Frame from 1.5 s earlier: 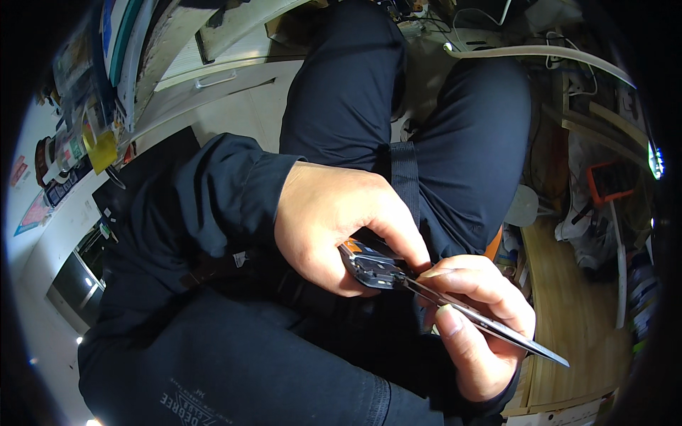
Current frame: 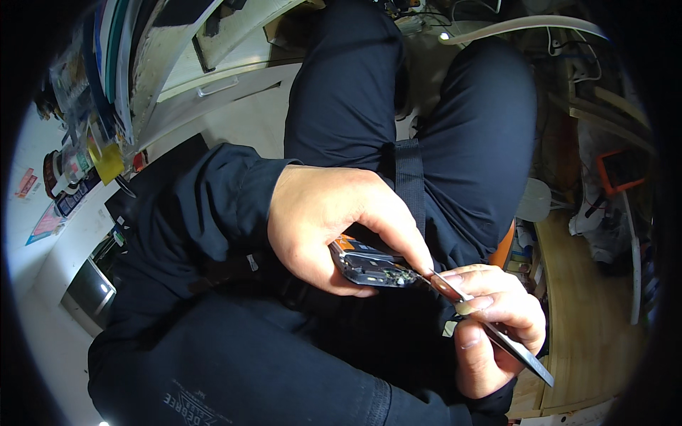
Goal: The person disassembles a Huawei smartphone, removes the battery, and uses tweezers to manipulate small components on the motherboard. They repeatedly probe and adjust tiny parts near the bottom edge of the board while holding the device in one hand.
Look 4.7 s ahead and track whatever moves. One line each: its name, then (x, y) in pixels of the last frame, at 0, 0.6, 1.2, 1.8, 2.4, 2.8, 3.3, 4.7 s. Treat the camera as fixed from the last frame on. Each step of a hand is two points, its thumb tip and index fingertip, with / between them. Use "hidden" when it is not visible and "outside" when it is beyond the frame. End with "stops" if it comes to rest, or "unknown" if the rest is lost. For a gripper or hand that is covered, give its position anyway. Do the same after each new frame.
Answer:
right hand: (451, 334)/(466, 305) (443, 328)/(449, 307) (440, 323)/(444, 304) (435, 320)/(442, 301) (437, 312)/(442, 297) (436, 313)/(441, 297) (439, 310)/(442, 293) (430, 314)/(433, 300)

